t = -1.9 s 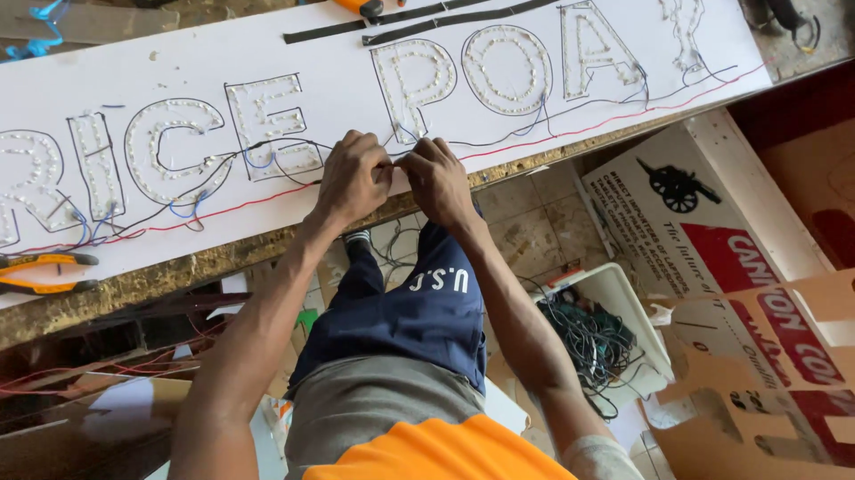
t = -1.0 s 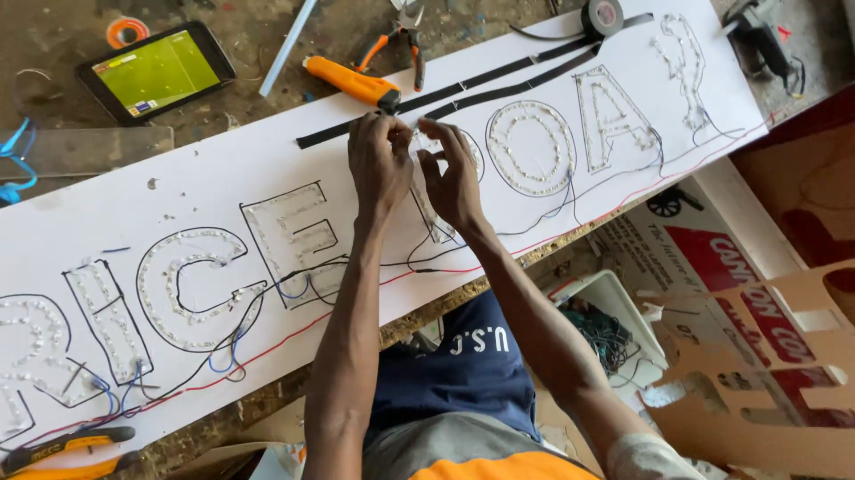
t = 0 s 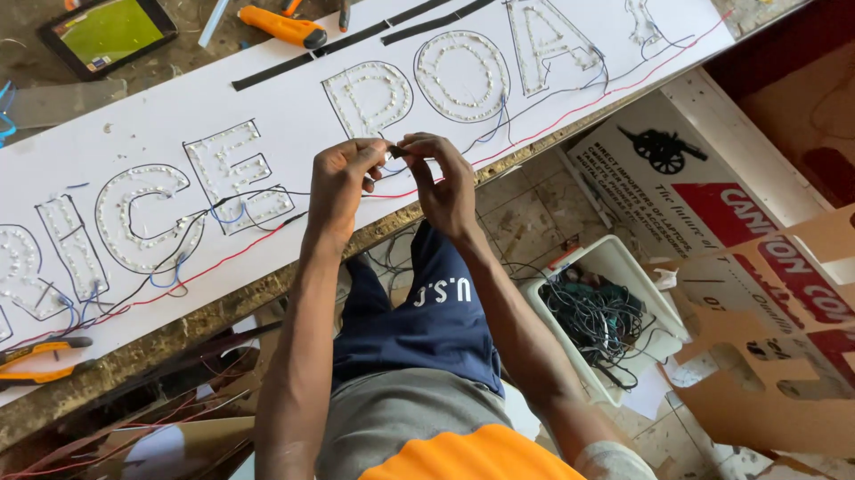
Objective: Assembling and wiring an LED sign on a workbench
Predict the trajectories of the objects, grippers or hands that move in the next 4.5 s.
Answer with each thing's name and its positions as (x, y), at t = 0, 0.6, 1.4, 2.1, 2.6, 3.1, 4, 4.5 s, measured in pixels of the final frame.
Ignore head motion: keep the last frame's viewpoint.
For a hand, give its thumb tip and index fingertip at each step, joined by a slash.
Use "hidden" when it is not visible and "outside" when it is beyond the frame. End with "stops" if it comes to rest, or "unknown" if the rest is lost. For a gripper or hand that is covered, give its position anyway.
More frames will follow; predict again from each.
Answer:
short strip of black electrical tape: (395, 151) (430, 173) (407, 154) (411, 168) (409, 169) (394, 160) (405, 157) (403, 135)
thin black wire: (395, 173) (415, 160) (405, 160) (410, 164) (416, 165) (405, 163) (414, 158) (427, 159)
left hand: (382, 146)/(388, 147) (405, 169)/(406, 168) (403, 162)/(403, 141) (401, 166)/(412, 160) (400, 170)/(411, 166) (402, 171)/(407, 170) (408, 181)/(419, 166) (420, 191)/(424, 167)
right hand: (404, 155)/(402, 152) (429, 178)/(428, 179) (413, 169)/(410, 164) (418, 181)/(414, 172) (411, 180)/(411, 193) (396, 146)/(399, 156) (394, 140)/(403, 155) (408, 142)/(410, 129)

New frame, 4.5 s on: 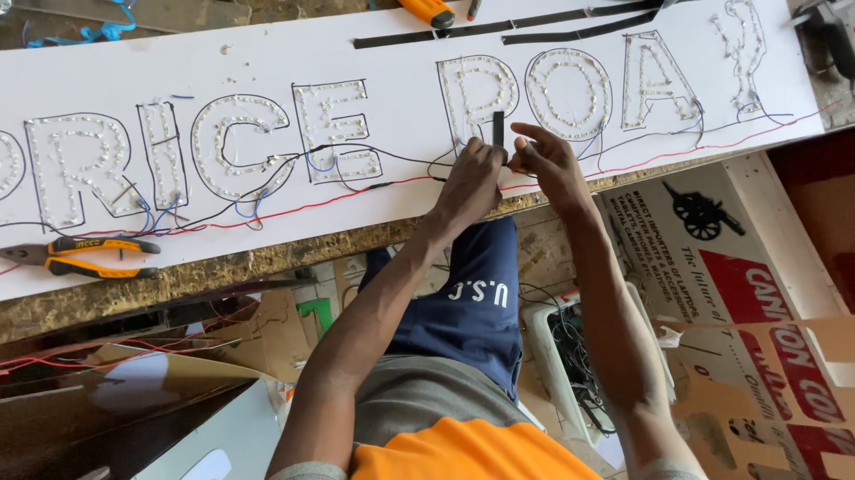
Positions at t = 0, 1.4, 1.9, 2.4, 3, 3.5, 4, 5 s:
short strip of black electrical tape: (498, 131) (510, 164) (512, 158) (513, 155) (509, 141) (516, 147) (511, 157) (500, 173)
left hand: (488, 189)/(502, 167) (494, 173)/(501, 183) (502, 169)/(507, 168) (500, 167)/(513, 156) (505, 172)/(514, 161) (507, 174)/(511, 163) (502, 175)/(508, 171) (499, 156)/(508, 166)
right hand: (515, 139)/(512, 127) (507, 149)/(505, 152) (509, 148)/(507, 153) (509, 143)/(506, 150) (506, 135)/(506, 143) (519, 128)/(509, 138) (521, 149)/(542, 116) (504, 170)/(508, 165)

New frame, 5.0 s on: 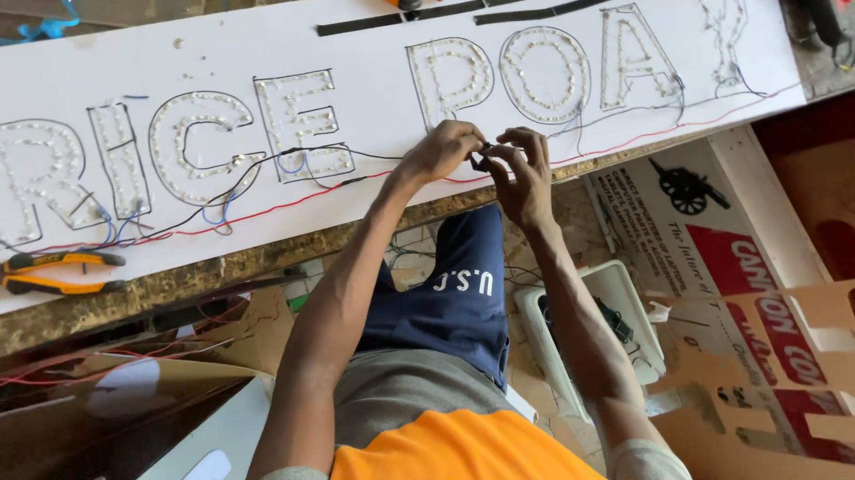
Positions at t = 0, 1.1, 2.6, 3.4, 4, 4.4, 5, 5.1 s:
short strip of black electrical tape: (480, 160) (498, 149) (473, 173) (472, 170) (473, 165) (471, 162) (490, 134) (488, 133)
left hand: (478, 142)/(489, 152) (477, 146)/(482, 153) (480, 146)/(486, 158) (480, 145)/(481, 158) (475, 145)/(483, 155) (477, 147)/(487, 152) (473, 152)/(483, 159) (473, 154)/(474, 165)
right hand: (484, 157)/(487, 151) (522, 149)/(515, 142) (483, 151)/(482, 146) (486, 148)/(478, 150) (541, 129)/(549, 103) (480, 148)/(475, 134) (488, 125)/(485, 123) (492, 125)/(485, 123)

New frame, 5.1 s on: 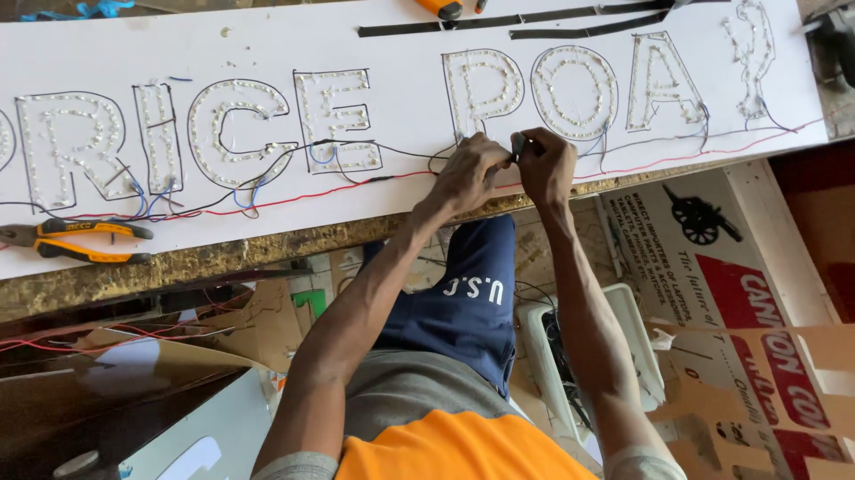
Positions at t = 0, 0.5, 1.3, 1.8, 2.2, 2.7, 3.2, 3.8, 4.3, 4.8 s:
left hand: (500, 164)/(500, 174) (512, 162)/(519, 157) (511, 149)/(517, 163) (503, 163)/(509, 173) (511, 169)/(514, 154) (510, 166)/(516, 157) (508, 168)/(511, 166) (505, 148)/(514, 162) (499, 166)/(506, 168) (505, 165)/(515, 159)
right hand: (521, 137)/(514, 135) (520, 134)/(517, 137) (506, 154)/(509, 119) (519, 140)/(514, 143) (520, 143)/(513, 147) (521, 145)/(514, 150) (518, 152)/(538, 109) (507, 159)/(505, 158) (516, 140)/(509, 144) (520, 140)/(534, 113)

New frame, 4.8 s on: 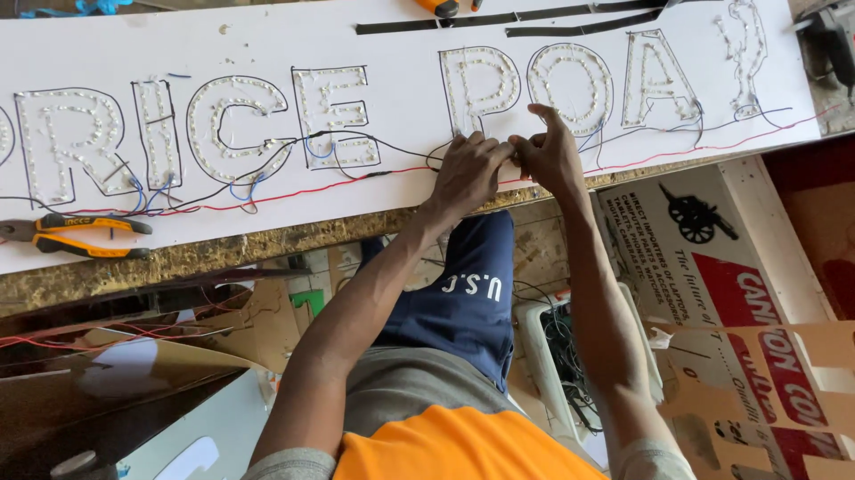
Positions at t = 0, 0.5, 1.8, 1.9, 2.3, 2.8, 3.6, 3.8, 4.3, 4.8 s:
short strip of black electrical tape: (514, 149) (503, 160) (511, 150) (508, 152) (506, 163) (506, 149) (500, 162) (504, 159) (503, 137) (504, 137)
left hand: (500, 163)/(510, 157) (501, 150)/(512, 160) (500, 162)/(508, 155) (497, 161)/(504, 155) (495, 160)/(502, 146) (502, 148)/(500, 149) (488, 148)/(513, 128) (496, 154)/(508, 152) (500, 138)/(493, 138) (501, 139)/(496, 139)
right hand: (514, 138)/(528, 112) (503, 154)/(513, 137) (512, 138)/(522, 111) (511, 149)/(515, 118) (516, 159)/(509, 135) (511, 160)/(517, 132) (510, 160)/(497, 162) (517, 154)/(504, 155) (503, 154)/(502, 147) (499, 139)/(496, 147)

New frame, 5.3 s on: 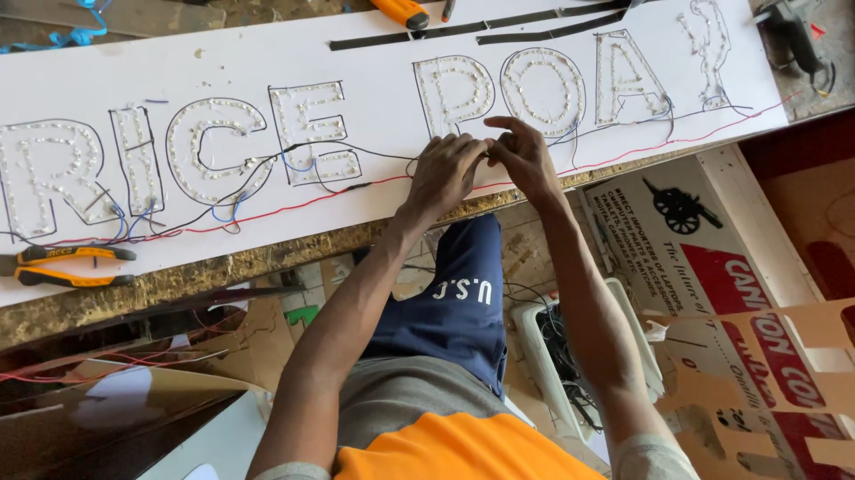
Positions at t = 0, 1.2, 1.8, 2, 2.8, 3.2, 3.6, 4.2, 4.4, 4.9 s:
left hand: (482, 157)/(487, 154) (476, 152)/(478, 159) (473, 152)/(474, 154) (474, 157)/(474, 159) (471, 164)/(471, 170) (469, 168)/(470, 169) (471, 162)/(471, 168) (473, 179)/(467, 166) (461, 178)/(469, 163) (467, 176)/(471, 165)
right hand: (483, 144)/(482, 124) (483, 161)/(479, 164) (480, 162)/(478, 159) (481, 162)/(478, 158) (480, 162)/(477, 157) (478, 165)/(477, 159) (480, 164)/(480, 161) (481, 166)/(483, 165) (484, 166)/(482, 162) (483, 168)/(475, 158)

